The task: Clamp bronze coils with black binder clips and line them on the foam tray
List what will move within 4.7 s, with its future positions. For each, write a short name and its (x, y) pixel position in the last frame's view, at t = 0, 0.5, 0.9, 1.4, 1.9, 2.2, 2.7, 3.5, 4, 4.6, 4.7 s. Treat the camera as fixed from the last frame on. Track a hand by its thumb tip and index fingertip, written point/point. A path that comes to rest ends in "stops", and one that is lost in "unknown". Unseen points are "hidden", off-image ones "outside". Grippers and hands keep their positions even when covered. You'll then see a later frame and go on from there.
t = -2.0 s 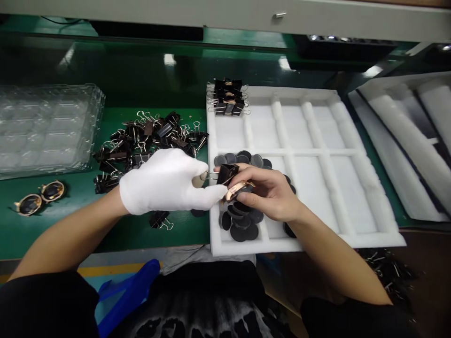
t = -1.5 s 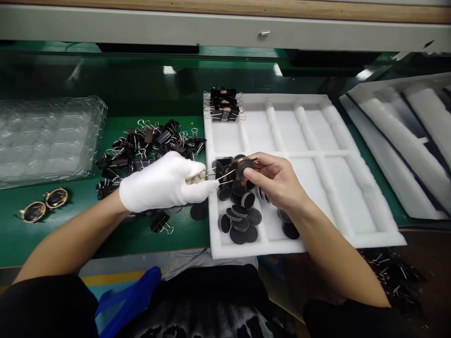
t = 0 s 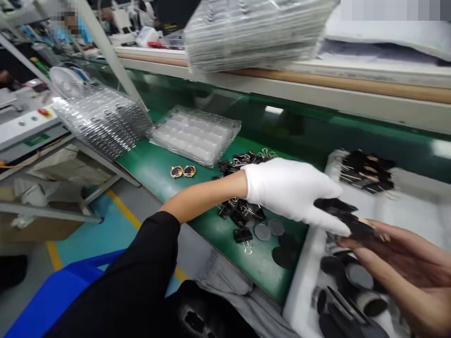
bronze ring with black disc pads: (364, 231) (326, 156) (327, 177) (334, 254) (327, 287) (343, 285) (365, 251) (361, 220) (353, 217) (422, 243) (415, 252)
black binder clip: (344, 223) (311, 154) (311, 172) (311, 233) (316, 269) (325, 254) (342, 229) (361, 219) (354, 208) (394, 229) (380, 237)
black binder clip: (333, 206) (298, 141) (333, 188) (374, 243) (370, 253) (371, 252) (379, 235) (364, 217) (359, 217) outside outside
left hand: (359, 233)/(310, 209) (310, 160)/(291, 158) (320, 181)/(288, 172) (351, 243)/(306, 210) (361, 268)/(313, 242) (371, 263)/(317, 246) (399, 209)/(315, 222) (410, 200)/(325, 203) (375, 217)/(328, 210) (375, 257)/(416, 209) (407, 252)/(406, 206)

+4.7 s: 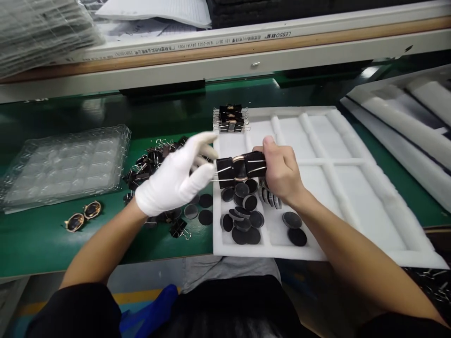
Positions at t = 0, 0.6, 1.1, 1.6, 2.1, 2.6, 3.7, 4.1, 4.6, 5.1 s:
bronze ring with black disc pads: (240, 169) (236, 174) (240, 182) (242, 145) (231, 160) (231, 161) (238, 126) (233, 130) (233, 135) (233, 135)
black binder clip: (225, 172) (221, 176) (230, 190) (232, 138) (219, 155) (220, 156) (229, 123) (225, 129) (226, 138) (226, 138)
black binder clip: (255, 164) (251, 172) (251, 173) (253, 150) (242, 161) (242, 162) (247, 131) (240, 133) stops
left hand: (224, 177)/(225, 143) (235, 174)/(233, 176) (251, 178)/(252, 155) (237, 133)/(228, 132) (222, 127)/(210, 156) (217, 130)/(213, 145) (232, 133)/(224, 131) (227, 138)/(220, 129) (200, 155)/(189, 153) (184, 184)/(173, 182)
right hand: (262, 134)/(269, 172) (257, 142)/(266, 178) (262, 137)/(262, 165) (242, 161)/(242, 152) (236, 176)/(234, 164) (236, 176)/(236, 167) (259, 143)/(263, 126) (255, 153)/(248, 140) (255, 151)/(250, 145) (249, 181)/(248, 177)

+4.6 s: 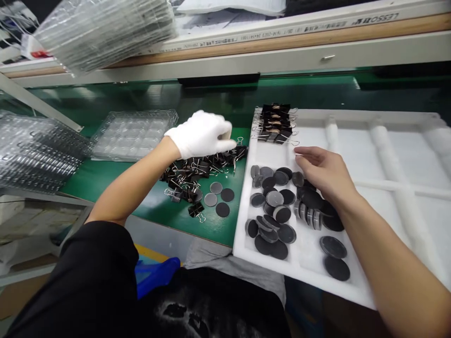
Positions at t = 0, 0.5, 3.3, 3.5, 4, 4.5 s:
bronze ring: (138, 172) (138, 172) (136, 175) (138, 175) (143, 173) (210, 168)
dark round disc pad: hidden hidden (272, 183) (273, 182) (270, 183) (259, 181)
left hand: (233, 147)/(223, 144) (210, 171)/(202, 167) (145, 181)/(136, 167) (149, 176)/(141, 172) (153, 176)/(146, 169) (219, 180)/(218, 160)
right hand: (296, 157)/(292, 150) (278, 186)/(278, 183) (272, 181)/(274, 179) (272, 182)/(274, 178) (268, 185)/(272, 180) (261, 184)/(263, 179)

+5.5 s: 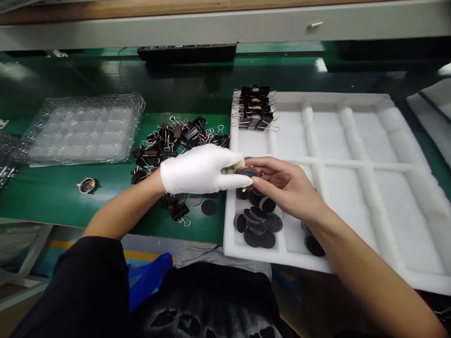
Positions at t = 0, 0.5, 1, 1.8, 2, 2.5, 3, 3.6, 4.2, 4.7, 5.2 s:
bronze ring: (247, 176) (255, 170) (250, 187) (250, 188) (275, 157) (261, 174) (268, 178) (256, 181) (276, 153) (272, 155) (299, 148)
dark round disc pad: (248, 174) (257, 169) (253, 187) (253, 189) (276, 159) (264, 176) (267, 180) (256, 184) (277, 153) (273, 156) (299, 147)
black binder clip: hidden hidden (244, 170) (241, 174) (245, 157) (246, 155) (247, 166) (253, 162) (253, 155) (257, 158) (301, 164)
left hand: (249, 180)/(226, 179) (219, 165)/(204, 171) (247, 163)/(214, 173) (235, 185)/(206, 179) (236, 168)/(206, 166) (240, 162)/(214, 166) (253, 182)/(209, 177) (253, 169)/(217, 173) (245, 164)/(215, 172) (252, 164)/(222, 177) (200, 167)/(186, 168)
right hand: (248, 180)/(242, 166) (258, 168)/(257, 165) (257, 189)/(252, 177) (257, 191)/(251, 179) (276, 157)/(271, 152) (266, 177)/(264, 167) (258, 188)/(256, 177) (260, 185)/(258, 175) (282, 153)/(281, 147) (275, 157)/(272, 151) (296, 141)/(294, 143)

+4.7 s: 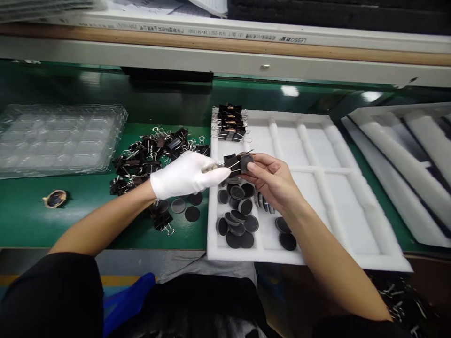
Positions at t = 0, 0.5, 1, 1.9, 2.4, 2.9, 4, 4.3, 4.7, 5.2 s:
bronze ring: (245, 162) (267, 157) (258, 162) (239, 189) (238, 190) (248, 185) (240, 166) (238, 170) stops
dark round disc pad: (246, 163) (267, 156) (259, 161) (240, 189) (239, 192) (248, 185) (240, 166) (238, 173) (237, 176) (240, 174)
black binder clip: (233, 165) (270, 170) (261, 176) (239, 205) (250, 194) (260, 185) (255, 163) (253, 171) (252, 176) (255, 173)
black binder clip: hidden hidden hidden (230, 172) (228, 176) (233, 187) (225, 166) (225, 170) (223, 176) (226, 173)
left hand: (229, 171)/(203, 183) (184, 175)/(170, 177) (156, 158)/(145, 163) (224, 177)/(192, 179) (227, 186)/(193, 185) (221, 191)/(190, 187) (232, 164)/(211, 182) (226, 169)/(208, 179) (228, 168)/(208, 183) (232, 159)/(214, 176)
right hand: (247, 164)/(246, 159) (263, 151)/(262, 153) (252, 161)/(252, 160) (234, 194)/(229, 185) (232, 195)/(227, 188) (238, 194)/(237, 182) (234, 184)/(257, 140) (235, 182)/(239, 161) (233, 190)/(238, 165) (235, 185)/(241, 163)

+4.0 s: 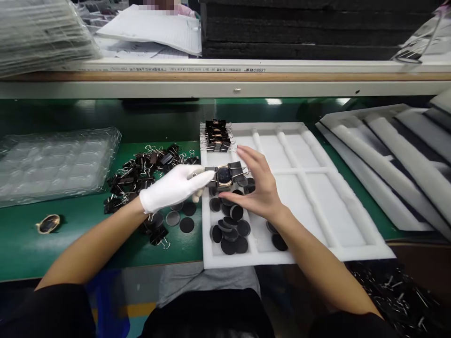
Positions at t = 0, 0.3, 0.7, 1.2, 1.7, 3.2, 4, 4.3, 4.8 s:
bronze ring: (224, 176) (224, 179) (223, 182) (225, 180) (225, 180) (220, 180) (221, 154) (219, 156) (219, 156)
dark round disc pad: (224, 176) (224, 182) (223, 185) (225, 182) (225, 182) (220, 182) (221, 155) (219, 158) (219, 158)
black binder clip: (236, 172) (236, 179) (235, 183) (238, 181) (238, 180) (233, 180) (228, 155) stops
black binder clip: (211, 177) (211, 180) (210, 186) (213, 183) (212, 180) (208, 180) (213, 153) (211, 158) (211, 158)
left hand: (216, 175)/(199, 192) (212, 180)/(197, 190) (213, 178)/(197, 194) (216, 170)/(202, 186) (216, 172)/(204, 185) (212, 188)/(211, 180) (215, 159)/(210, 150) (204, 157)/(199, 150) (154, 198)/(150, 169)
right hand: (221, 193)/(233, 152) (221, 190)/(223, 171) (219, 198)/(223, 174) (221, 193)/(225, 173) (222, 191)/(226, 173) (220, 190)/(220, 174) (242, 173)/(242, 151) (242, 172)/(240, 152) (244, 190)/(240, 179)

